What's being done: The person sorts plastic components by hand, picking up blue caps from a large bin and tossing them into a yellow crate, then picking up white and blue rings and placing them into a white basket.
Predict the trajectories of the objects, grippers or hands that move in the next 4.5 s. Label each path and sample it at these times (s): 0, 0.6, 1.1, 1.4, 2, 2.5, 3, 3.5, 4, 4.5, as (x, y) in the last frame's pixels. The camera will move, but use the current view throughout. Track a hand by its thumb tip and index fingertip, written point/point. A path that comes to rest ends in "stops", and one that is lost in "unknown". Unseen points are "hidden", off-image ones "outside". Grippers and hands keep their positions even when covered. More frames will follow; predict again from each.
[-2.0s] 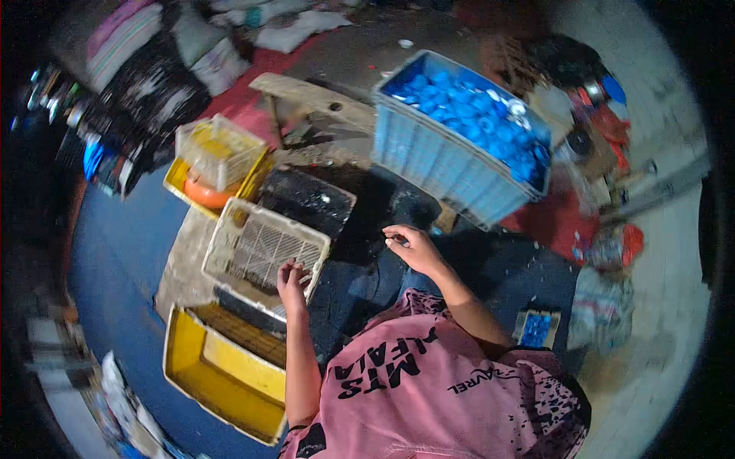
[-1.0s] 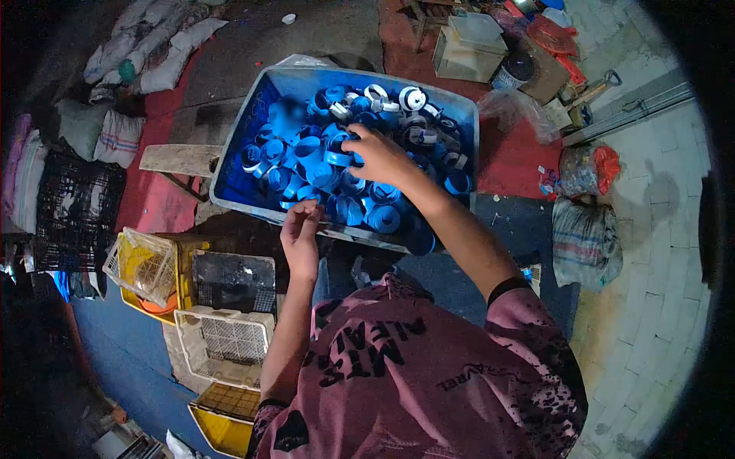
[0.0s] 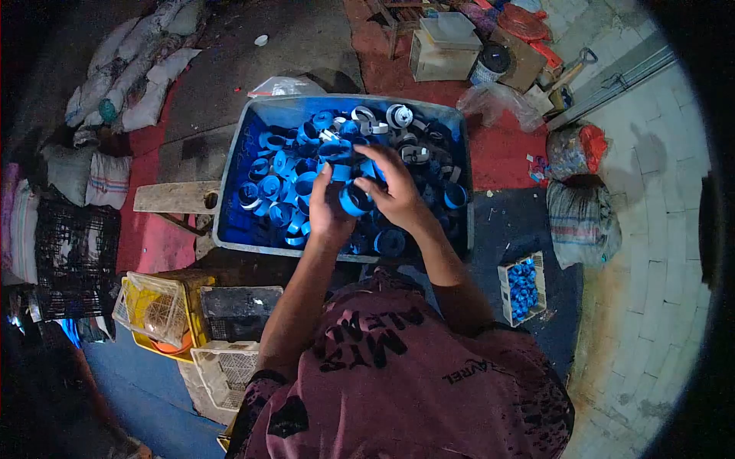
first handful of blue caps: (354, 184) (353, 174) (352, 172) (333, 196) (255, 393) outside (309, 442) stops
left hand: (322, 165)/(348, 156) (315, 170)/(338, 156) (314, 171)/(337, 157) (281, 201)/(304, 185) (233, 439)/(237, 426) outside outside outside/(306, 457) outside (316, 399)/(316, 393)
right hand: (356, 185)/(360, 149) (351, 183)/(369, 160) (356, 194)/(366, 166) (331, 216)/(336, 186) (260, 435)/(244, 421) outside outside/(298, 452) (293, 456)/(296, 449) outside/(306, 458) (347, 357)/(345, 348)

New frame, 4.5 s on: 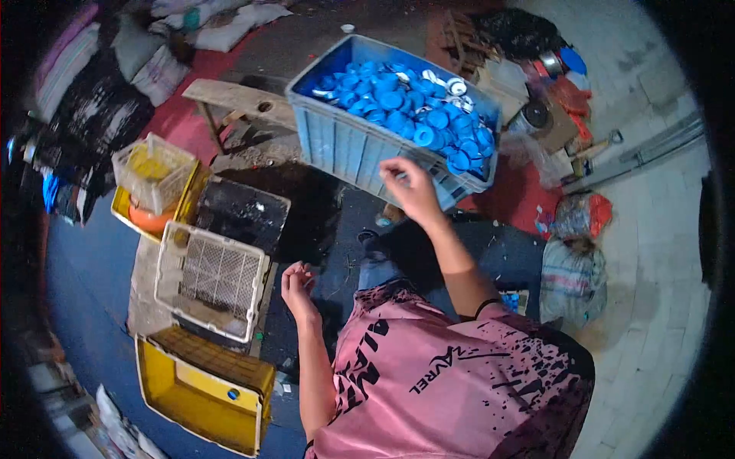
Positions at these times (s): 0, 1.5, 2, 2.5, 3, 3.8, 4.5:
second handful of blue caps: hidden (448, 93) (432, 88) (435, 89) (432, 93) (428, 97) (404, 98)
left hand: (298, 267)/(300, 265) (447, 72)/(436, 74) (420, 68)/(440, 71) (416, 67)/(437, 68) (413, 66)/(435, 66) (410, 71)/(430, 71) (372, 76)/(390, 71)
right hand: (383, 174)/(382, 168) (455, 84)/(461, 75) (443, 80)/(449, 63) (460, 72)/(461, 64) (464, 150)/(465, 141) (471, 121)/(471, 116) (432, 93)/(431, 79)

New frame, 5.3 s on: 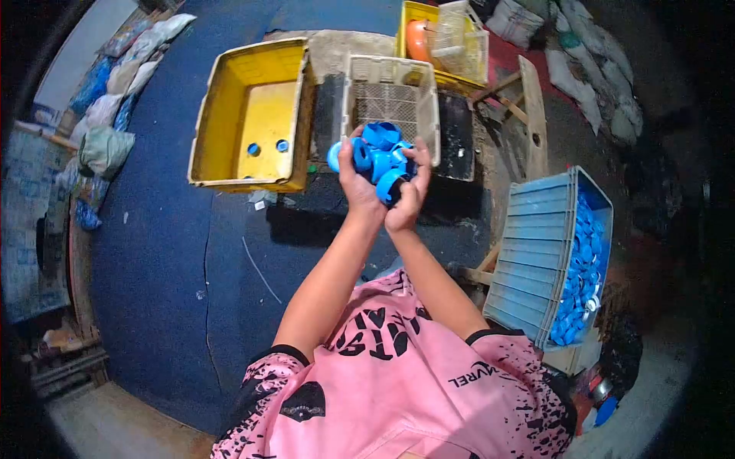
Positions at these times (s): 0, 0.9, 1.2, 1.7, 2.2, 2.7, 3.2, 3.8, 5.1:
second handful of blue caps: (377, 157) (264, 143) (269, 136) (268, 126) stops
third handful of blue caps: hidden hidden hidden hidden hidden hidden hidden (604, 270) (617, 260)
left hand: (340, 139)/(366, 129) (247, 129)/(254, 133) (252, 130)/(261, 138) (247, 134)/(253, 138) (283, 145)/(291, 150) (474, 174)/(475, 181) (575, 184)/(574, 191) (606, 222)/(602, 225) (620, 250)/(613, 249)
right hand: (402, 183)/(405, 151) (273, 133)/(274, 138) (279, 128)/(279, 137) (269, 129)/(268, 133) (383, 172)/(381, 171) (542, 260)/(541, 259) (588, 243)/(610, 243) (599, 264)/(604, 273) (620, 258)/(620, 267)

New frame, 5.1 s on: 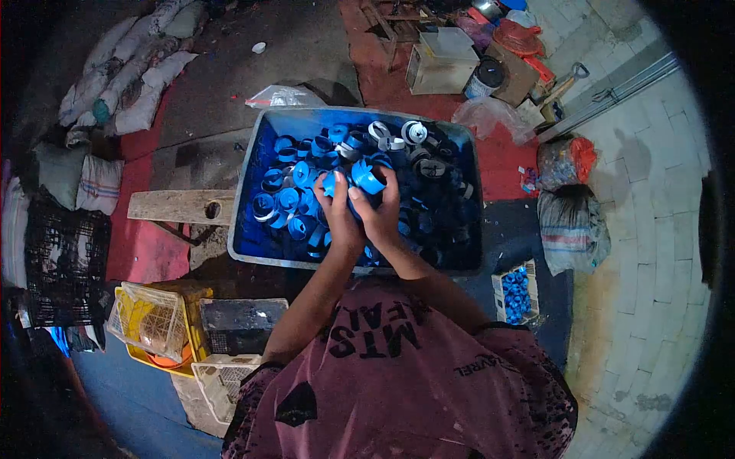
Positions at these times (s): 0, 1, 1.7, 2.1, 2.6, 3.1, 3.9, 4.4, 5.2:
third handful of blue caps: (354, 180) (348, 200) (301, 297) (295, 408) outside (320, 444) (314, 432) (314, 432) hidden
left hand: (335, 176)/(333, 173) (366, 191)/(338, 196) (296, 341)/(283, 348) outside outside outside outside outside (318, 378)/(324, 370)
right hand: (352, 189)/(366, 170) (383, 192)/(375, 193) (321, 311)/(293, 311) (293, 458)/(288, 454) outside outside outside outside (401, 324)/(404, 310)

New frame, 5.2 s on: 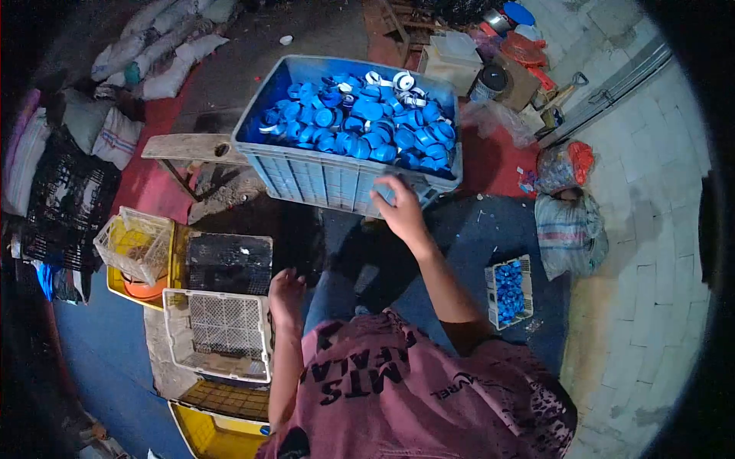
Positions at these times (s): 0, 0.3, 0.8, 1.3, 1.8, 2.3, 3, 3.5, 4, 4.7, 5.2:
fourth handful of blue caps: hidden hidden (375, 124) (398, 113) (393, 97) (394, 98) (389, 100) (388, 99) (391, 93) (333, 170) (274, 423)
left hand: (280, 277)/(289, 272) (323, 185)/(327, 185) (330, 121)/(334, 121) (350, 105)/(351, 104) (394, 91)/(386, 89) (401, 93)/(382, 85) (400, 95)/(378, 80) (396, 92)/(375, 82) (387, 83)/(373, 83) (321, 173)/(307, 177) (274, 438)/(263, 432)
right hand: (372, 196)/(376, 182) (380, 154)/(364, 125) (373, 142)/(360, 124) (390, 124)/(396, 102) (395, 95)/(396, 82) (405, 89)/(404, 84) (400, 85)/(394, 89) (408, 86)/(397, 92) (414, 75)/(406, 77) (337, 164)/(340, 148) (269, 431)/(261, 418)

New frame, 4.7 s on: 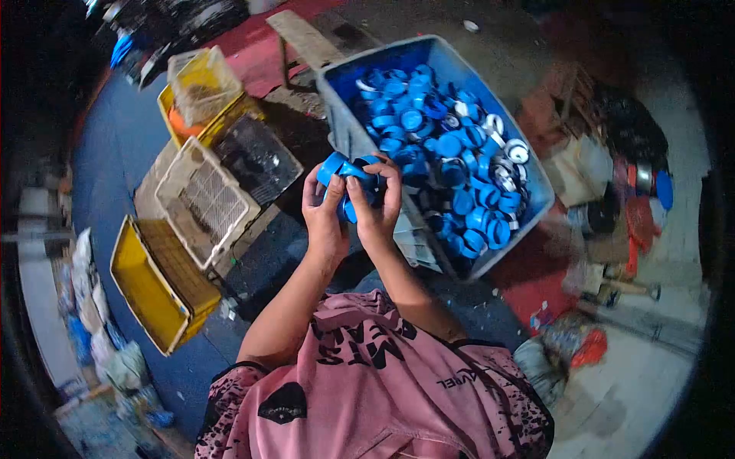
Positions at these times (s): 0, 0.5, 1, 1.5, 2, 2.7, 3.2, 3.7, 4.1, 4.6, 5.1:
fourth handful of blue caps: (350, 181) (162, 305) (147, 346) (159, 316) (165, 303) (147, 305) hidden hidden hidden hidden hidden
white ringed lid: (517, 150) (517, 150) (517, 150) (517, 150) (517, 150) (517, 150) (517, 150) (517, 150) (517, 150) (514, 148) (459, 113)
left hand: (333, 178)/(327, 166) (152, 313)/(152, 302) (140, 350)/(142, 347) (148, 316)/(155, 315) (154, 308)/(163, 304) (147, 328)/(151, 325) (180, 292)/(186, 290) (261, 239)/(267, 240) (354, 152)/(359, 148) (402, 138)/(406, 140) (442, 100)/(458, 105)
right hand: (350, 182)/(369, 169) (152, 307)/(155, 295) (135, 339)/(139, 334) (152, 306)/(160, 302) (161, 293)/(170, 291) (146, 303)/(151, 302) (253, 290)/(256, 286) (343, 264)/(345, 259) (517, 175)/(519, 173) (510, 148)/(511, 152) (469, 125)/(461, 119)

